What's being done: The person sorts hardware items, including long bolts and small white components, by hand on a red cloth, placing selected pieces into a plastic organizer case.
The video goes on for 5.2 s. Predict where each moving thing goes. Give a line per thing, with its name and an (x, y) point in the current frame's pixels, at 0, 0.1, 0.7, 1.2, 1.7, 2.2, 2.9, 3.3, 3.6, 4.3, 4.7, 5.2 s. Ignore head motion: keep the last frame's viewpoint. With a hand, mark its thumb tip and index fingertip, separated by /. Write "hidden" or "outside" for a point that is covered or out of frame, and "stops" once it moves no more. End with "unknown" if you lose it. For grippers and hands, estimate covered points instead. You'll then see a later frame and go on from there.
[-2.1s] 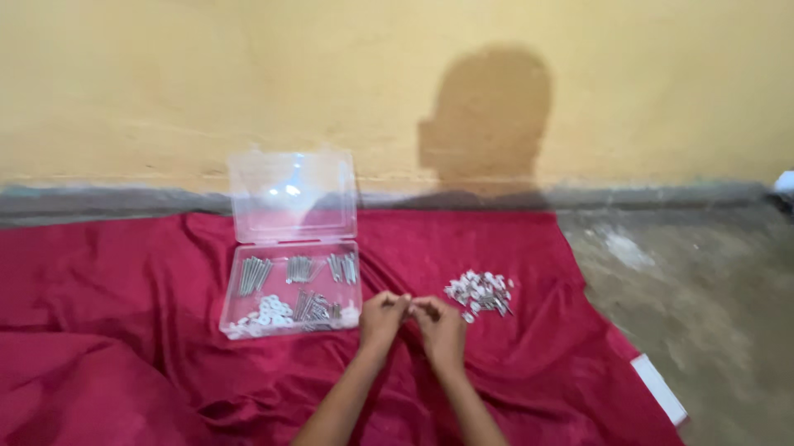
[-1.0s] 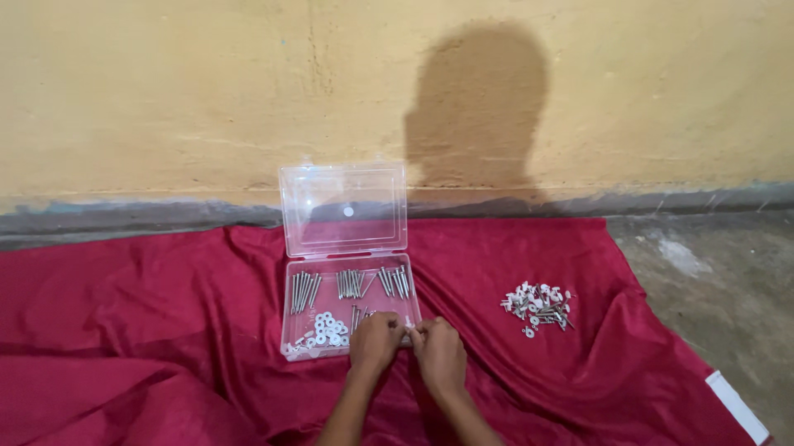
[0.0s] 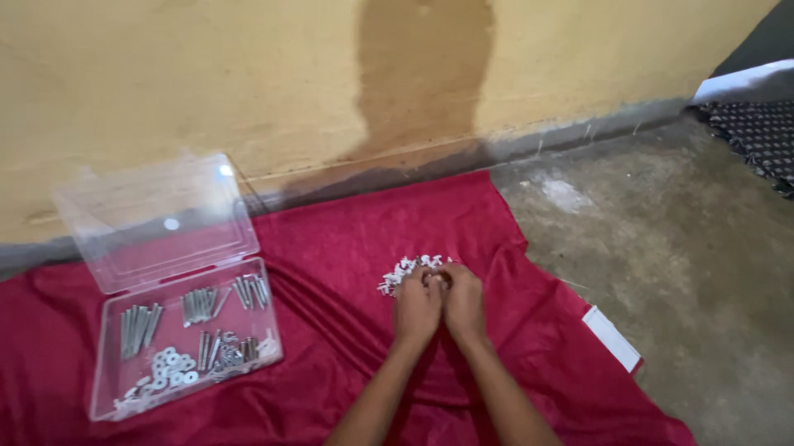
small metal screw: (439, 280) (449, 280) (435, 298) (422, 314) (341, 300) (248, 319) hidden hidden hidden hidden hidden hidden
small white plastic piece: hidden hidden hidden hidden hidden hidden hidden hidden (402, 315) (393, 341) (340, 329) (278, 333)
left hand: (433, 277)/(432, 272) (447, 277)/(444, 275) (436, 289)/(436, 299) (415, 301)/(414, 308) (335, 295)/(348, 301) (225, 317)/(239, 323) (236, 325)/(237, 324) (356, 311)/(355, 300) (402, 315)/(400, 300) (382, 336)/(388, 326) (339, 326)/(339, 322) (275, 334)/(277, 326)
right hand: (441, 279)/(434, 267) (450, 279)/(443, 270) (452, 306)/(443, 295) (419, 316)/(415, 305) (342, 309)/(344, 300) (254, 327)/(253, 320) (250, 334)/(246, 321) (364, 314)/(362, 300) (411, 316)/(406, 304) (385, 341)/(392, 332) (341, 344)/(335, 322) (284, 339)/(273, 329)

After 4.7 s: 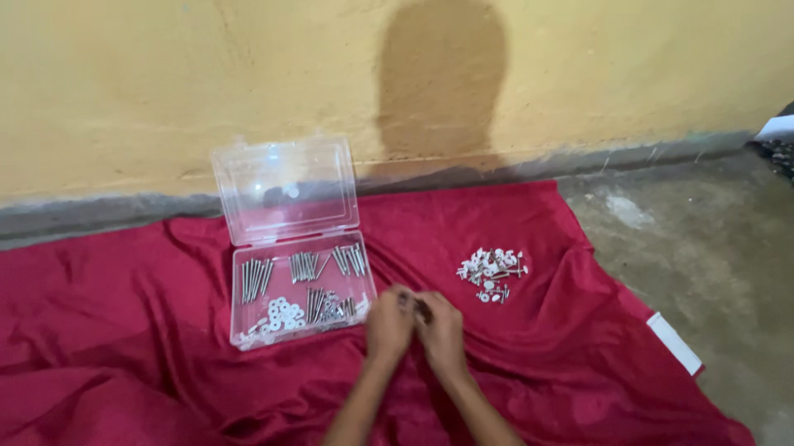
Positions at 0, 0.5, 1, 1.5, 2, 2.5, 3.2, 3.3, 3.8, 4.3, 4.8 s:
small white plastic piece: (413, 302) (361, 300) hidden hidden hidden hidden hidden hidden hidden hidden hidden
small metal fastener: hidden hidden hidden hidden hidden hidden hidden hidden hidden (460, 306) (441, 305)
left hand: (411, 301)/(409, 298) (355, 302)/(356, 296) (436, 276)/(439, 268) (481, 289)/(485, 282) (474, 294)/(480, 282) (376, 283)/(383, 272) (301, 300)/(305, 295) (322, 294)/(326, 289) (455, 293)/(456, 282) (453, 307)/(453, 297) (435, 296)/(438, 289)
right hand: (416, 313)/(414, 294) (370, 303)/(361, 294) (446, 282)/(445, 273) (493, 295)/(491, 287) (485, 294)/(484, 286) (386, 282)/(387, 274) (315, 303)/(313, 297) (333, 296)/(333, 289) (462, 293)/(460, 281) (469, 306)/(466, 298) (443, 312)/(446, 309)

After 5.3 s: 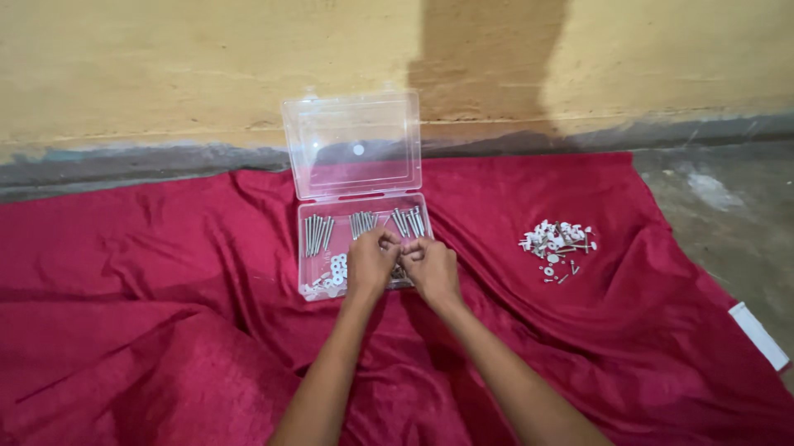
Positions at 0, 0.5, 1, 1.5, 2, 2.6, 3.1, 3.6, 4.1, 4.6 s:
small metal fastener: hidden hidden hidden (541, 280) (529, 289) (466, 251) (398, 271) hidden hidden hidden
left hand: (395, 247)/(394, 241) (392, 262)/(384, 245) (494, 255)/(494, 251) (530, 277)/(533, 270) (520, 286)/(524, 284) (465, 247)/(461, 245) (392, 269)/(390, 268) (400, 268)/(399, 266) (521, 283)/(526, 265) (533, 291)/(531, 282)
right hand: (404, 255)/(407, 252) (404, 267)/(406, 261) (503, 262)/(502, 252) (544, 282)/(543, 270) (540, 291)/(539, 289) (475, 257)/(476, 248) (404, 271)/(405, 264) (411, 272)/(410, 260) (533, 279)/(536, 263) (552, 295)/(548, 284)

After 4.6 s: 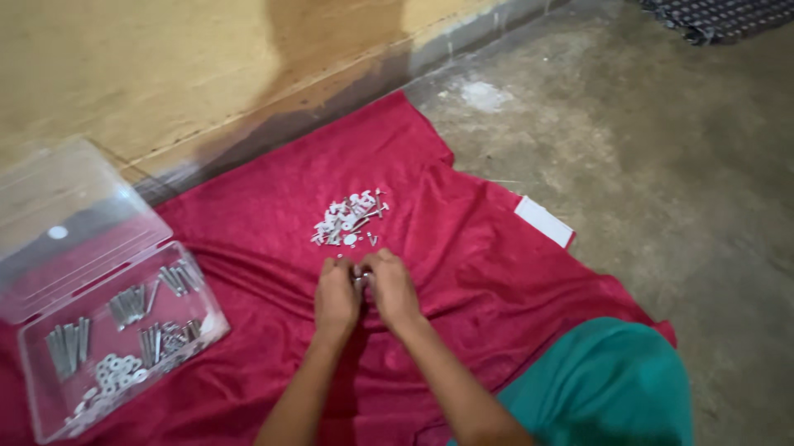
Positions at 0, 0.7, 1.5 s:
white washer: (361, 280) (357, 276) (354, 297)
left hand: (356, 277)/(352, 269) (354, 281)/(352, 273) (357, 302)/(364, 291)
right hand: (371, 276)/(362, 267) (364, 273)/(367, 269) (370, 288)/(371, 285)

